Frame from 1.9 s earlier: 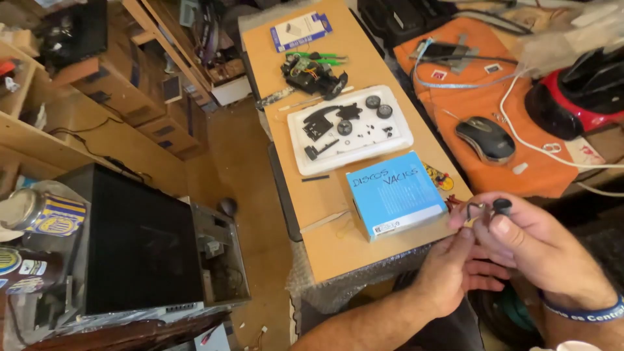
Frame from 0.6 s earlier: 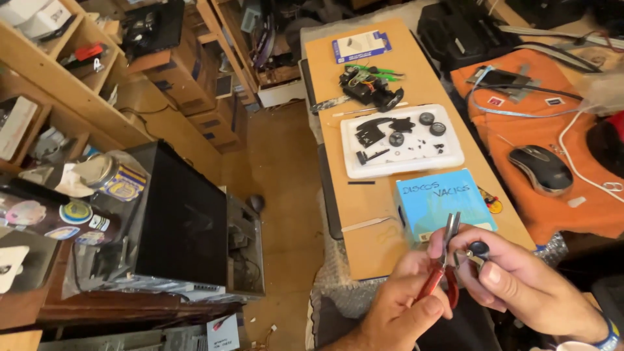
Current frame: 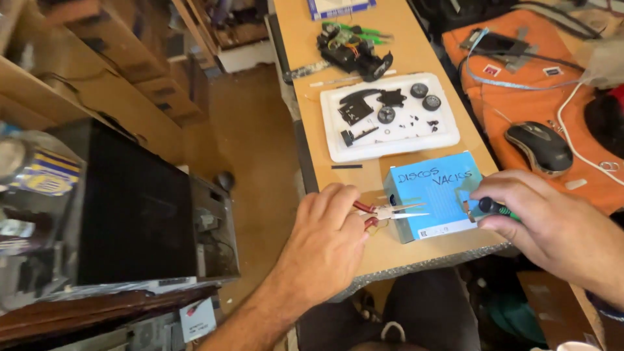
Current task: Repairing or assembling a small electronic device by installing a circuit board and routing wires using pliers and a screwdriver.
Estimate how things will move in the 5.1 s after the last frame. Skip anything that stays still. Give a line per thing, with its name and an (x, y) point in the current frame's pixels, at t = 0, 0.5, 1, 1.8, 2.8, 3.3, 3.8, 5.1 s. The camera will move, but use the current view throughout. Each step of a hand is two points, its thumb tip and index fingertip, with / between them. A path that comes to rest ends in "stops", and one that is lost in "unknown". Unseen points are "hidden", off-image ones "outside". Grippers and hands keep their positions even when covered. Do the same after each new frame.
red-handled needle-nose pliers: (378, 213) (388, 199) stops
green and black screwdriver: (497, 208) (471, 206) (472, 210) hidden hidden (545, 239) (544, 235) (542, 234)
small U-shaped metal bracket: (466, 205) (455, 209) (455, 214) (427, 186) stops
left hand: (366, 231)/(357, 226) (364, 207)/(365, 209) (368, 205)/(363, 213) (369, 193)/(374, 195) stops
right hand: (484, 226)/(476, 193) (469, 222)/(464, 189) (469, 228)/(463, 192) unknown

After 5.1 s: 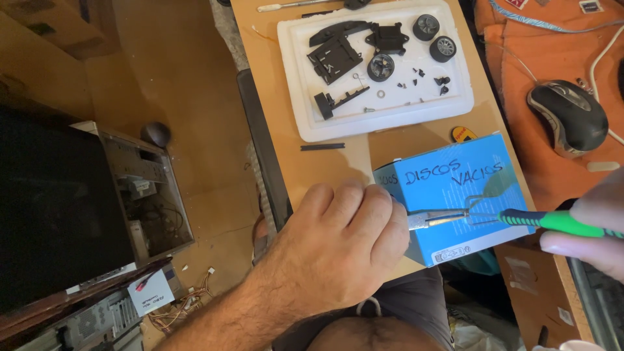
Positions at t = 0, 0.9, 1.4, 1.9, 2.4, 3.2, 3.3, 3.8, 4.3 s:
red-handled needle-nose pliers: (414, 220) (391, 211) (394, 207) (451, 295) outside outside outside (369, 304) (372, 279)
green and black screwdriver: (556, 221) (519, 242) (495, 256) (609, 323) outside outside outside (617, 325) (578, 283)
small U-shaped metal bracket: (472, 211) (446, 227) (446, 227) (523, 332) outside outside outside (556, 293) (530, 240)
left hand: (382, 212)/(383, 210) (384, 234)/(371, 196) (392, 236)/(379, 192) outside/(474, 293) outside outside outside (374, 328)/(360, 282) (369, 290)/(369, 276)

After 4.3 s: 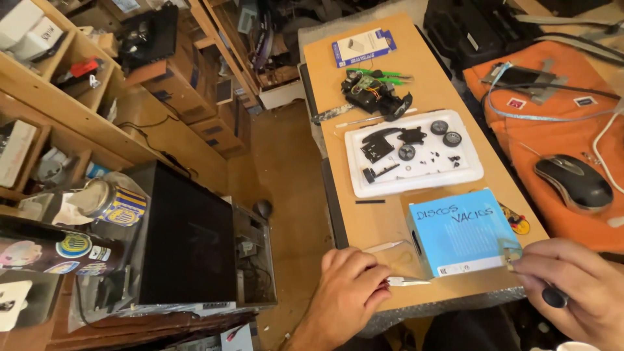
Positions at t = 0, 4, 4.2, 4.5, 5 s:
red-handled needle-nose pliers: (392, 282) (367, 200) stops
small U-shaped metal bracket: (508, 259) hidden (517, 266) (522, 265) (541, 278)
black toy car chassis with circuit board and wires: (375, 95) (376, 82) (376, 80) (381, 81) (423, 145)
left hand: (391, 292)/(388, 276) (369, 87)/(349, 63) (367, 82)/(347, 59) (372, 86)/(353, 55) (410, 148)/(396, 97)

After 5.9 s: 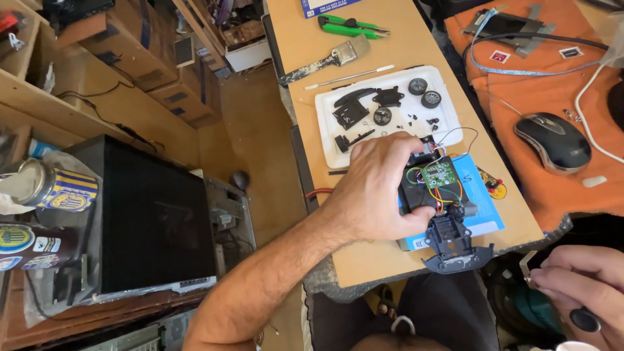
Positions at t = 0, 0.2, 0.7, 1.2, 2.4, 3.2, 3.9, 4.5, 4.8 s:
green and black screwdriver: (584, 320) (574, 314) (541, 301) (516, 272) hidden hidden hidden hidden hidden
small U-shaped metal bracket: (527, 269) (516, 266) (488, 254) (457, 273) (443, 253) (445, 248) (446, 248) (447, 252) (450, 252)
left hand: (426, 213)/(422, 148) (424, 215)/(422, 147) (426, 209)/(426, 141) (441, 252)/(451, 258) (422, 228)/(417, 220) (433, 230)/(425, 218) (426, 219)/(426, 227) (413, 220)/(422, 232) (411, 217)/(419, 230)
right hand: (548, 290)/(531, 267) (530, 287)/(525, 261) (529, 308)/(495, 255) (481, 279)/(465, 264) (503, 318)/(468, 262) (485, 284)/(467, 256) (494, 291)/(470, 258) (498, 300)/(472, 261) (500, 282)/(468, 258)

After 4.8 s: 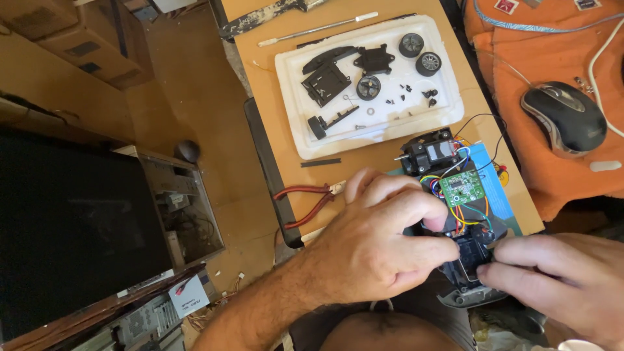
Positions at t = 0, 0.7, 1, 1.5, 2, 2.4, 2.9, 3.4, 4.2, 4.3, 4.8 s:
green and black screwdriver: hidden (553, 283) (549, 282) (540, 327) (533, 335) (535, 334) (541, 329) (555, 316) (557, 324) (561, 321) (517, 302)
small U-shaped metal bracket: (469, 273) (466, 277) (464, 275) (461, 275) (460, 268) (461, 276) (461, 277) (469, 272) (495, 273) (495, 274) (478, 273)
left hand: (428, 238)/(442, 258) (443, 234)/(441, 246) (437, 233)/(443, 252) (435, 235)/(442, 253) (433, 241)/(440, 251) (444, 241)/(455, 255) (434, 236)/(444, 256) (446, 250)/(452, 254) (470, 246)/(472, 257) (465, 246)/(466, 259) (461, 245)/(453, 262)
right hand: (517, 295)/(480, 268) (490, 293)/(494, 271) (484, 287)/(499, 269) (526, 349)/(469, 276) (518, 319)/(471, 275) (526, 339)/(472, 284) (520, 341)/(474, 283) (481, 290)/(490, 266) (497, 287)/(502, 266) (496, 281)/(505, 263) (501, 292)/(481, 256)

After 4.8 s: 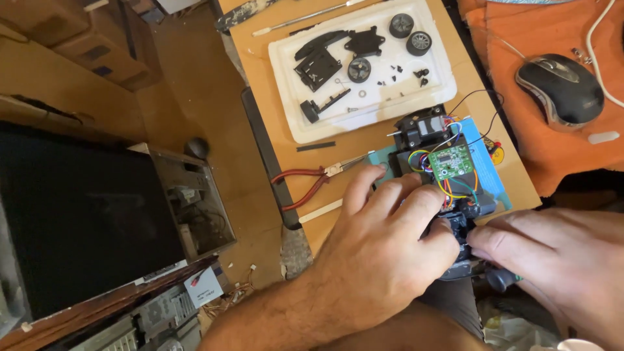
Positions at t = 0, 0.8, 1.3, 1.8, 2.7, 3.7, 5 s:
green and black screwdriver: (505, 278) (503, 269) (518, 302) (504, 296) hidden (517, 294) (494, 268)
black toy car chassis with circuit board and wires: (445, 185) (443, 190) (445, 188) (443, 186) (442, 186) (449, 185) (475, 185)
left hand: (437, 218)/(431, 235) (427, 231)/(436, 231) (445, 269)/(451, 260) (429, 262)/(439, 253) (444, 259)/(447, 258) (445, 256)/(448, 260) (472, 251)/(472, 254)
right hand: (490, 269)/(470, 234) (481, 253)/(478, 234) (485, 272)/(485, 246) (485, 265)/(470, 245) (496, 275)/(466, 248) (464, 288)/(483, 239) (492, 276)/(484, 263)

